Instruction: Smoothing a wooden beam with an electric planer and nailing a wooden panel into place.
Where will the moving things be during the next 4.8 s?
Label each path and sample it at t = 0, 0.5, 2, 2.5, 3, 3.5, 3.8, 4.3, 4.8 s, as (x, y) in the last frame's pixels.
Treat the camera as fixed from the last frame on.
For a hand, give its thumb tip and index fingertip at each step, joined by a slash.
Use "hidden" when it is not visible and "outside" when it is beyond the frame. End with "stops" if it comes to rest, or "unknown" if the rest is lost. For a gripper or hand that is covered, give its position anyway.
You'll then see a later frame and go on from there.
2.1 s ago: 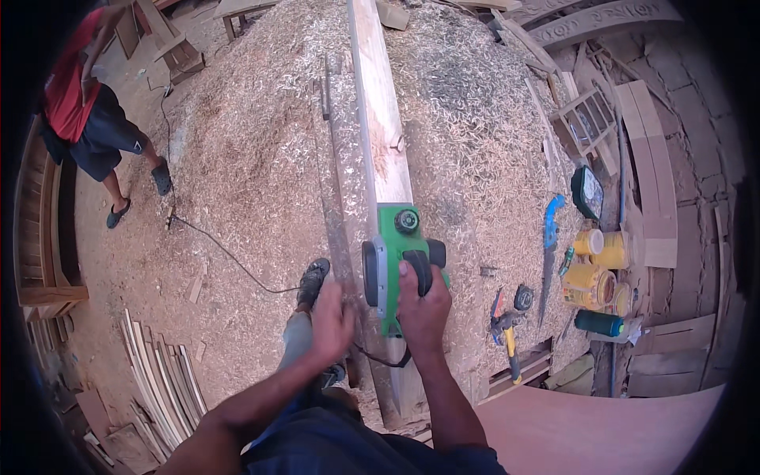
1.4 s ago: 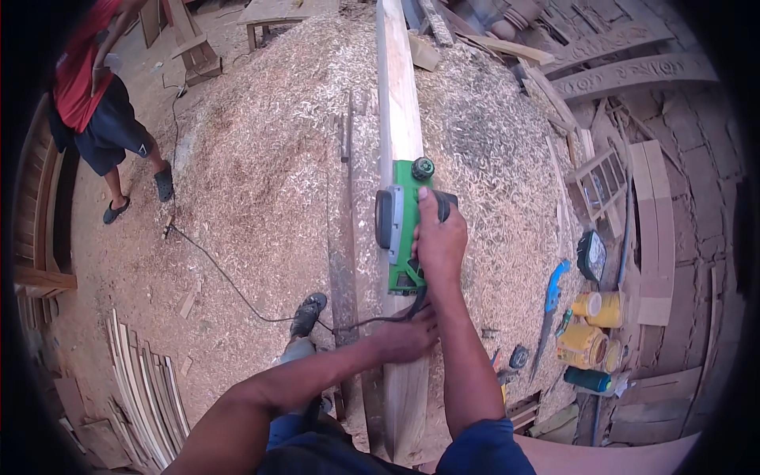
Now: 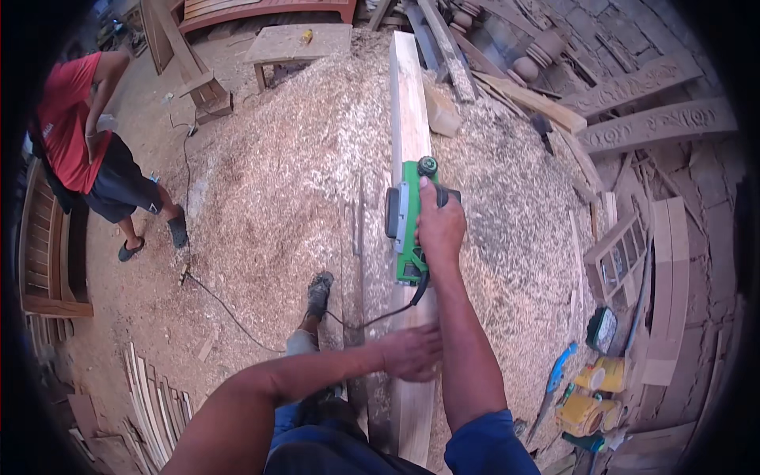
green electric planer: (412, 218) (410, 122) (402, 36) (413, 108) (472, 465) outside outside outside outside
long pale wooden beam: (414, 311) (414, 311) (414, 311) (414, 311) (414, 311) (414, 311) (426, 389) (413, 349) (396, 363)
left hand: (435, 374)/(452, 354) (445, 298)/(455, 280) (443, 303)/(450, 290) (440, 296)/(447, 284) (300, 405)/(305, 397) (366, 387)/(400, 375) (389, 394)/(446, 399) (385, 388)/(429, 382) (380, 411)/(428, 402)
right hand: (428, 182)/(428, 206) (424, 89)/(423, 111) (407, 6)/(409, 19) (457, 92)/(441, 106) (505, 465)/(494, 461) outside outside outside outside

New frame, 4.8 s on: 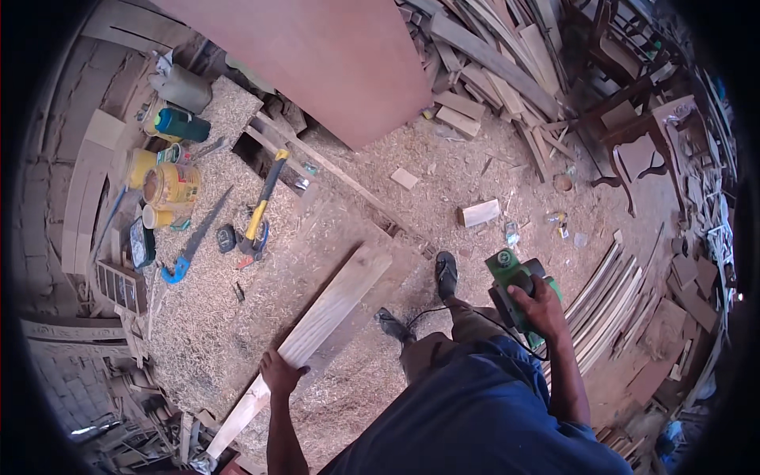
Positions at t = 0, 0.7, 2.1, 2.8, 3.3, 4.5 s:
green electric planer: (518, 294) (530, 310) (266, 350) outside outside (183, 386)
long pale wooden beam: (297, 348) (303, 273) (297, 310) (297, 310) (295, 342) (303, 360)
left hand: (308, 372)/(274, 351) (319, 263)/(282, 243) (300, 381)/(274, 364) outside outside (189, 402)/(181, 398)
right hand: (512, 291)/(524, 283) (532, 294)/(537, 290) (259, 365)/(270, 351) (256, 424)/(247, 409) (256, 344)/(255, 325) (257, 346)/(258, 333)

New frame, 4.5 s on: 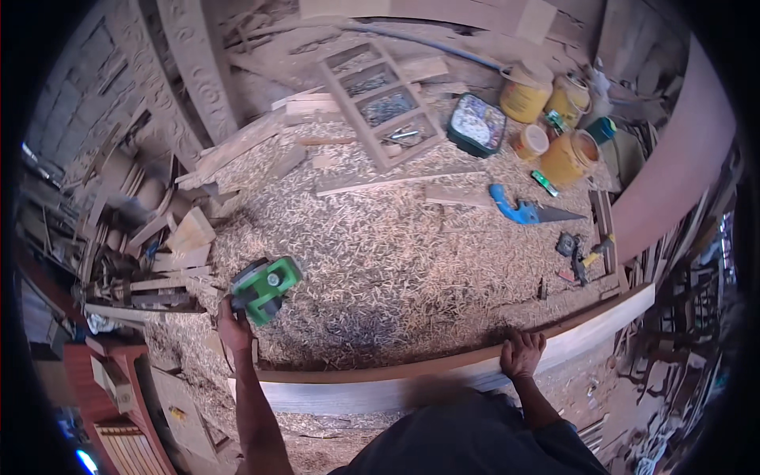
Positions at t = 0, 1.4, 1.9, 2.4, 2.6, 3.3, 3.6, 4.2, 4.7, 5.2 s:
long pale wooden beam: (469, 373) (532, 340) (544, 351) (578, 355) (624, 347) stops
large reddish plywood panel: (679, 166) (679, 166) (679, 166) (679, 166) (679, 166) (679, 166) (679, 166) (707, 121) (718, 216) (703, 212)
left hand: (240, 310)/(230, 294) (450, 374)/(456, 334) (452, 383)/(458, 344) (499, 376)/(483, 345) (573, 329)/(553, 327) (574, 323)/(566, 323) (582, 321)/(574, 319) (577, 321)/(566, 319) (705, 247)/(697, 203) (731, 255)/(718, 218)

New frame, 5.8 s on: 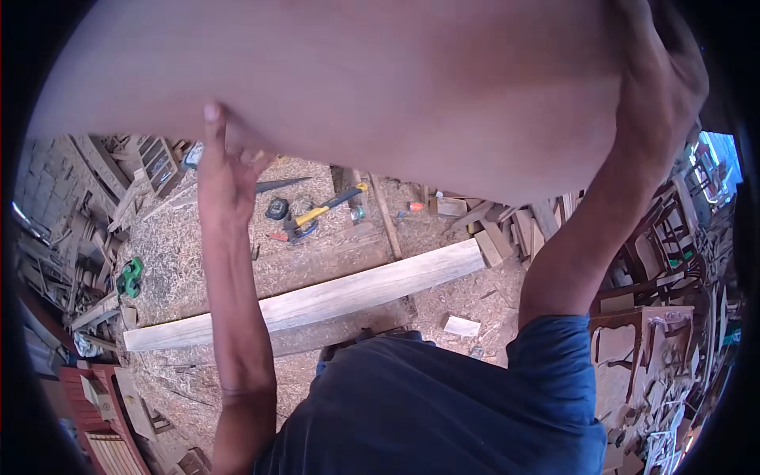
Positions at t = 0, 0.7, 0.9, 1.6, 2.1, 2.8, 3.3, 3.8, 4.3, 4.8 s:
large reddish plywood panel: (392, 83) (250, 214) (261, 286) (274, 364) (266, 366) (252, 370) (300, 370) (320, 369) (319, 353) (336, 354)
left hand: (214, 105)/(232, 110) (226, 303)/(253, 285) (231, 347)/(255, 330) (257, 419)/(280, 411) (274, 424)/(296, 419) (281, 428)/(284, 434) (273, 433)/(283, 438) (270, 424)/(285, 429) (232, 298)/(226, 291) (305, 194)/(305, 192)

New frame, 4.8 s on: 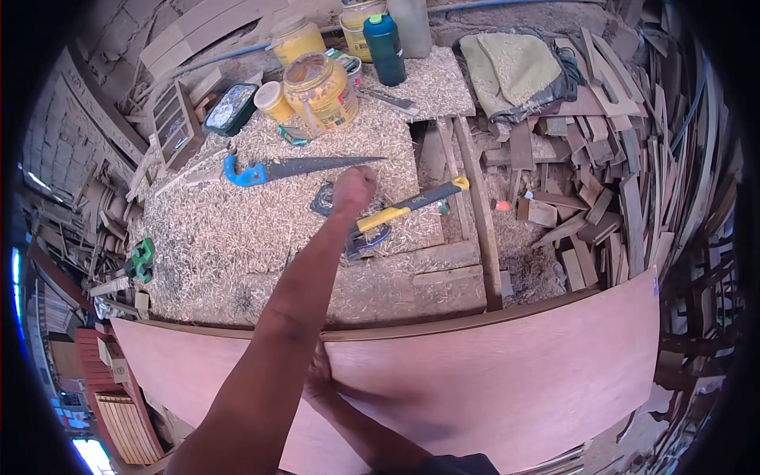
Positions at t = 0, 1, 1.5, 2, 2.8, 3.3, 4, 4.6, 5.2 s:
large reddish plywood panel: (386, 392) (376, 402) (354, 400) (413, 402) (492, 398) (506, 389) (499, 386) (482, 392) (486, 393)
yellow and black claw hammer: (394, 211) (394, 211) (388, 220) (482, 303) (605, 351) (605, 351) (606, 349) (607, 286) (608, 278)
left hand: (371, 179)/(371, 175) (275, 311)/(273, 311) (286, 310)/(286, 307) (278, 304)/(276, 299) (499, 308)/(503, 296) (585, 303)/(587, 298) (586, 305)/(588, 298) (581, 310)/(581, 298) (580, 305)/(583, 296)
right hand: (283, 347)/(281, 334) (309, 341)/(301, 326) (407, 225)/(399, 211) (469, 334)/(477, 308) (592, 363)/(615, 336) (590, 368)/(616, 341) (592, 368)/(609, 345) (601, 301)/(600, 294) (599, 298)/(599, 294)

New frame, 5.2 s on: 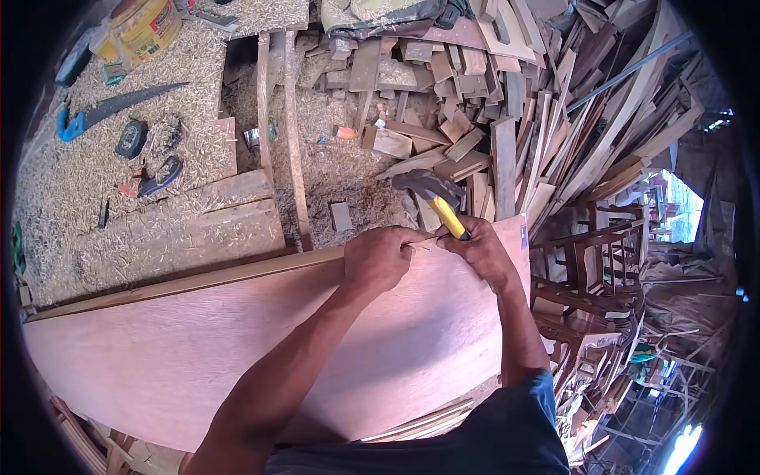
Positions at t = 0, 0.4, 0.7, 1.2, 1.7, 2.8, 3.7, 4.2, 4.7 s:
large reddish plywood panel: (303, 350) (303, 348) (305, 347) (304, 351) (317, 338) (312, 326) (199, 365) (205, 356) (210, 360)
yellow and black claw hammer: (451, 221) (449, 221) (451, 223) (450, 230) (443, 324) (445, 320) (416, 332) (194, 254) (172, 235)
left hand: (411, 250)/(418, 239) (409, 249)/(418, 236) (411, 250)/(426, 235) (411, 256)/(428, 241) (412, 252)/(430, 237) (403, 244)/(421, 228) (342, 246)/(363, 216) (72, 307)/(56, 306) (116, 410)/(134, 412)
right hand: (440, 243)/(440, 238) (440, 242)/(440, 237) (441, 242)/(441, 236) (441, 244)/(442, 238) (427, 325)/(458, 303) (427, 330)/(458, 306) (404, 335)/(433, 311) (211, 261)/(197, 234) (130, 313)/(142, 292)

